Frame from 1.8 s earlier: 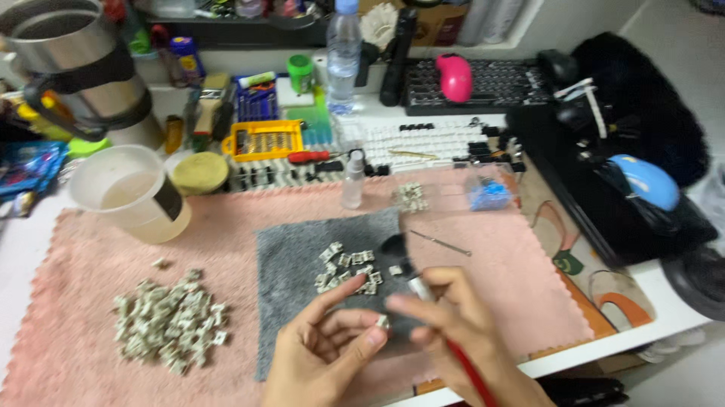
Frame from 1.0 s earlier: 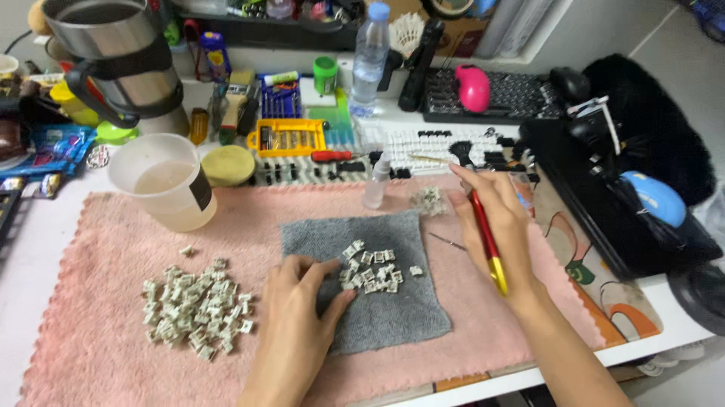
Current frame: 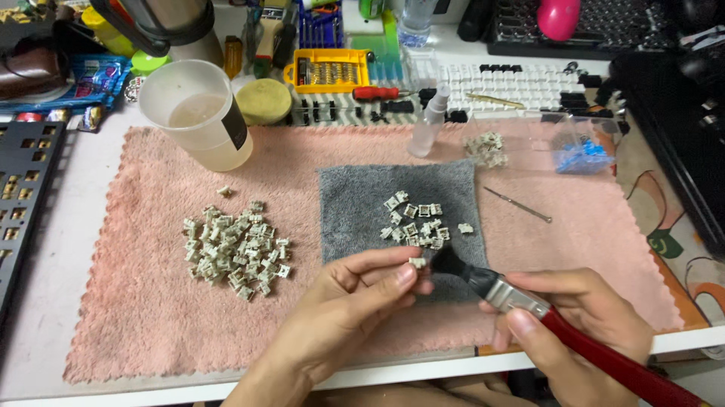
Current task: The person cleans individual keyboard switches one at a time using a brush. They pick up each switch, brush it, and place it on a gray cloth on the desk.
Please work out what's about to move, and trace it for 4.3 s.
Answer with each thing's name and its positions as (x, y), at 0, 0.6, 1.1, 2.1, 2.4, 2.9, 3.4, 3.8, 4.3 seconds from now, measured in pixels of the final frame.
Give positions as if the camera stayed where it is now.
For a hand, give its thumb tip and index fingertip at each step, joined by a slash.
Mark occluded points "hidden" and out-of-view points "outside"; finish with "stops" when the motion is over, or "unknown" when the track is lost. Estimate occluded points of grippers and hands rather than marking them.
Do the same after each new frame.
red and yellow handled brush: (572, 337) (558, 357) (560, 348) (533, 359) (530, 334) (516, 352) (517, 349) (546, 338) (547, 339)
left hand: (411, 281)/(423, 253) (427, 297)/(429, 267) (427, 285)/(437, 260) (415, 288)/(419, 262) (410, 285)/(415, 259) (404, 278)/(415, 260) (410, 274)/(426, 275) (417, 276)/(429, 266) (419, 279)/(412, 258)
right hand: (509, 314)/(513, 278) (500, 340)/(500, 293) (503, 329)/(494, 295) (477, 333)/(473, 296) (483, 305)/(476, 279) (464, 327)/(456, 292) (463, 323)/(461, 287) (496, 302)/(491, 273) (498, 307)/(491, 280)

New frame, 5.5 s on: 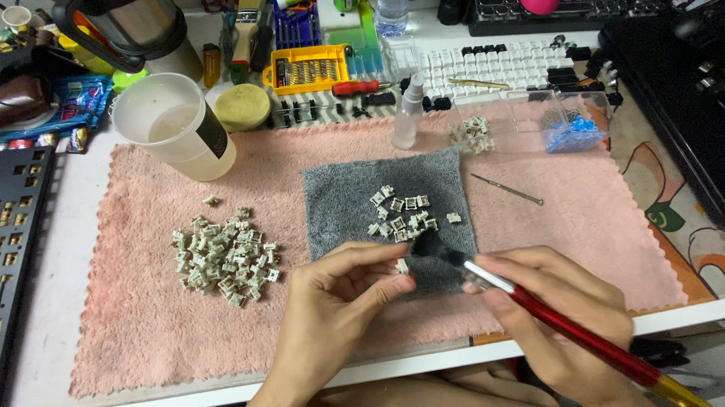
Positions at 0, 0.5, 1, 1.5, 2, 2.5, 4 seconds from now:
red and yellow handled brush: (549, 315) (538, 339) (538, 332) (539, 336) (525, 335) (557, 164) (572, 327)
small white keyboard switch: (401, 267) (393, 258) (403, 252) (439, 284) (451, 291) (513, 129) hidden
small white keyboard switch: (373, 228) (373, 228) (373, 228) (373, 228) (373, 228) (373, 228) (419, 261)
left hand: (411, 285)/(407, 249) (393, 272)/(387, 249) (394, 267)/(395, 234) (427, 294)/(437, 265) (440, 299)/(448, 278) (388, 241)/(363, 281) (425, 277)/(422, 254)
right hand: (491, 289)/(473, 260) (477, 319)/(466, 287) (479, 309)/(465, 278) (487, 291)/(478, 261) (455, 304)/(460, 281) (510, 143)/(521, 128) (498, 307)/(496, 273)

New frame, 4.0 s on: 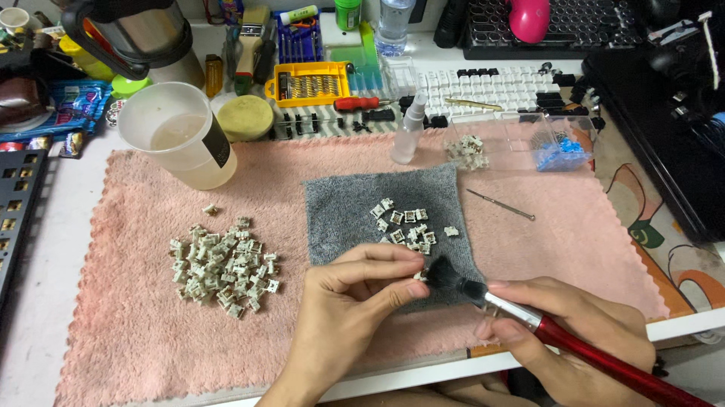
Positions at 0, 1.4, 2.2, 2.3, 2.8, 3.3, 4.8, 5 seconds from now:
red and yellow handled brush: (566, 341) (556, 328) (555, 358) (537, 364) (553, 358) (564, 340) (582, 348) (589, 352)
small white keyboard switch: (419, 276) (418, 277) (420, 280) (414, 275) (412, 274) (411, 281) (401, 279) (404, 279)
left hand: (424, 291)/(421, 269) (422, 294)/(387, 233) (418, 296)/(393, 223) (416, 293)/(389, 222) (416, 293)/(385, 215) (420, 303)/(410, 267) (403, 298)/(378, 230) (404, 297)/(379, 237)
right hand: (495, 322)/(493, 288) (488, 295)/(480, 273) (486, 319)/(493, 291) (473, 322)/(476, 298) (481, 327)/(484, 301) (492, 321)/(486, 292) (488, 318)/(472, 288) (494, 300)/(484, 274)

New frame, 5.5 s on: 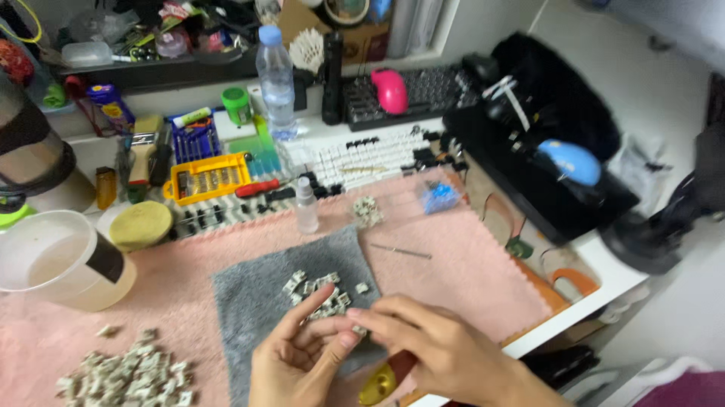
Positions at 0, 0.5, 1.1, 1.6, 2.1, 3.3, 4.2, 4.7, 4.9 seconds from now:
red and yellow handled brush: (402, 362) (394, 204) (454, 278) (464, 297) (438, 316) (437, 372) (429, 371) stops
small white keyboard switch: (298, 318) (298, 318) (298, 318) (287, 312) (317, 325) hidden hidden hidden hidden
left hand: (355, 338)/(332, 287) (306, 316)/(299, 293) (312, 328)/(290, 307) (290, 321)/(290, 292) (317, 338)/(319, 318) (322, 344)/(329, 320) (322, 348)/(325, 330) (325, 354)/(331, 339) (322, 353)/(330, 339)
right hand: (407, 341)/(354, 318) (375, 211)/(378, 184) (428, 278)/(400, 292) (404, 314)/(401, 316) (379, 322)/(379, 327) (378, 370)/(360, 341) (371, 359)/(357, 332) (370, 376)/(356, 348) (371, 371)/(352, 349)

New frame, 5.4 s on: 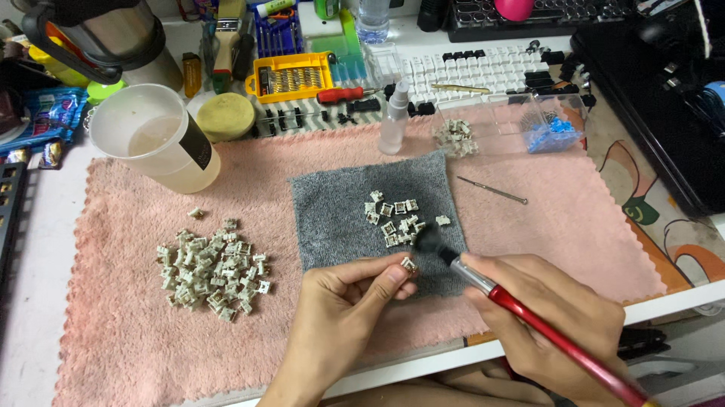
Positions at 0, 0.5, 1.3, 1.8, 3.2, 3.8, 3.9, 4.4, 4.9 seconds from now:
red and yellow handled brush: (532, 323) (536, 308) (555, 315) (572, 285) (521, 329) (558, 292) (553, 317) (552, 297) (563, 304)
small white keyboard switch: (408, 266) (403, 261) (398, 257) (409, 266) (390, 247) (401, 264) (402, 262) (406, 257) (411, 263)
left hand: (404, 275)/(411, 257) (399, 267)/(406, 260) (391, 268)/(397, 247) (403, 281)/(404, 245) (381, 256)/(393, 250) (391, 263)/(405, 258) (395, 263)/(406, 262) (397, 262)/(406, 252) (404, 276)/(402, 265)
right hand: (472, 288)/(467, 261) (469, 276)/(466, 249) (488, 295)/(469, 266) (510, 273)/(482, 258) (464, 315)/(457, 277) (492, 276)/(484, 248) (491, 312)/(477, 277) (502, 289)/(494, 253) (506, 297)/(493, 262)

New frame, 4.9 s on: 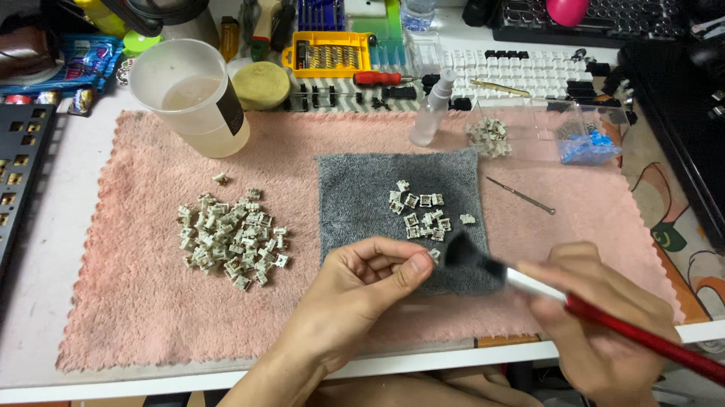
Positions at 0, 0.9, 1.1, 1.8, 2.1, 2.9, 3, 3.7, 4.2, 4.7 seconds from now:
red and yellow handled brush: (595, 315) (588, 350) (590, 339) (549, 349) (577, 343) (593, 324) (605, 310) (507, 237) (609, 133) (600, 229)
small white keyboard switch: (434, 256) (440, 259) (439, 260) (433, 255) (431, 255) (429, 258) (432, 261) (455, 262) hidden hidden
left hand: (426, 267)/(424, 257) (429, 271)/(427, 229) (434, 273)/(430, 230) (423, 260)/(423, 237) (422, 257)/(431, 246) (435, 282)/(421, 241) (438, 281)/(420, 236) (468, 283)/(444, 202) (411, 237)/(399, 211) (415, 240)/(424, 219)
right hand: (534, 301)/(523, 265) (525, 340)/(512, 299) (532, 327)/(520, 287) (497, 337)/(479, 299) (518, 331)/(501, 290) (517, 307)/(508, 272) (537, 286)/(524, 256) (460, 261)/(458, 274) (572, 117)/(541, 128) (587, 224)/(509, 237)

